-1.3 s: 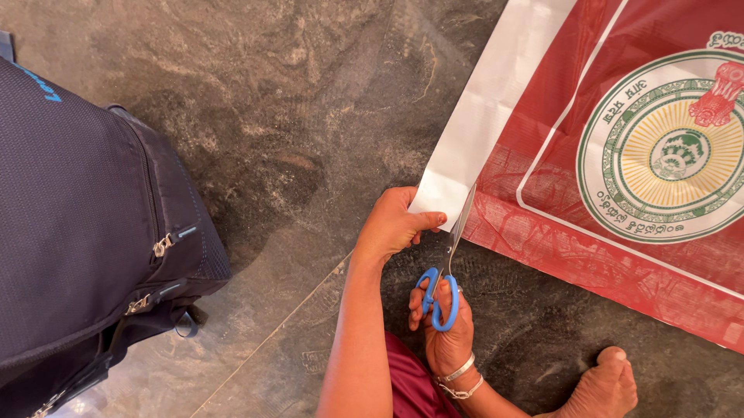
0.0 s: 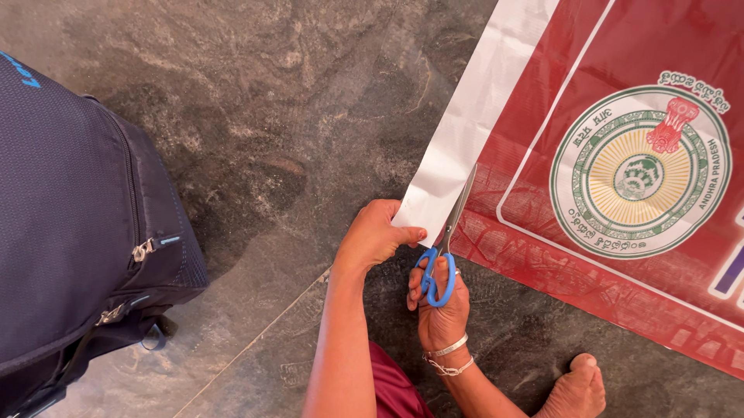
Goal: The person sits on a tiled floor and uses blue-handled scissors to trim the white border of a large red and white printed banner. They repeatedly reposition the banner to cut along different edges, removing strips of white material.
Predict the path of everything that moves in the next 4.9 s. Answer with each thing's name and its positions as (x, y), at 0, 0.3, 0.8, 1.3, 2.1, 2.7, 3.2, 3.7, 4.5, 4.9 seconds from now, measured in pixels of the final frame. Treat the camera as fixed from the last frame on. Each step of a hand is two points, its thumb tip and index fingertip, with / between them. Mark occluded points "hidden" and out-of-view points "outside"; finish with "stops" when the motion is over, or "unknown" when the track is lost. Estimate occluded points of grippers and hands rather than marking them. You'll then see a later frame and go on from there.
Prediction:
blue-handled scissors: (445, 244) (449, 238) (459, 222) (471, 204) (491, 169) (508, 139) (498, 151) (560, 111) (672, 38) outside
red and white printed banner: (610, 168) (615, 167) (623, 164) (629, 164) (644, 160) (653, 157) (664, 159) (673, 153) (663, 125) (680, 112)
left hand: (423, 233)/(417, 227) (423, 236)/(419, 227) (422, 239)/(418, 231) (420, 242)/(417, 233) (418, 244)/(416, 238) (416, 248)/(415, 240) (411, 210)/(382, 193) (486, 63)/(506, 25) (428, 196)/(451, 156) (430, 259)/(450, 216)
right hand: (447, 258)/(424, 262) (450, 253)/(426, 258) (463, 237)/(440, 243) (475, 219)/(448, 225) (496, 185)/(469, 194) (515, 152)/(486, 166) (499, 150)/(474, 161) (413, 228)/(405, 229) (651, 35)/(663, 42) outside

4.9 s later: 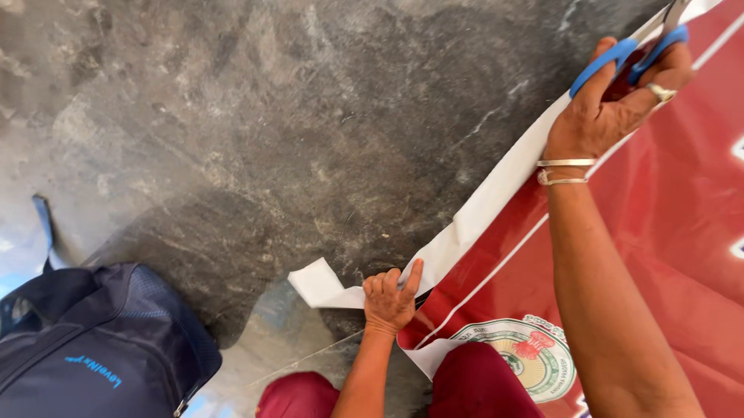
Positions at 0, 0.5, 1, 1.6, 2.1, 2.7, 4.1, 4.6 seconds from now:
blue-handled scissors: (645, 44) (543, 61) (475, 130) (488, 137) (465, 300) (387, 318) stops
red and white printed banner: (634, 232) (583, 240) (547, 256) (547, 262) (545, 262) (530, 260) (533, 280) (533, 281)
left hand: (407, 276)/(426, 253) (387, 258)/(397, 232) (389, 222)/(376, 186) (399, 225)/(408, 211) (400, 250)/(418, 210) (384, 265)/(407, 200) (376, 271)/(409, 207) (382, 272)/(413, 210)
right hand: (620, 38)/(674, 23) (518, 67)/(565, 49) (450, 149)/(477, 137) (465, 155)/(484, 145) (463, 327)/(438, 321) (393, 340)/(370, 336) (391, 334)/(365, 330) (390, 334)/(365, 329)

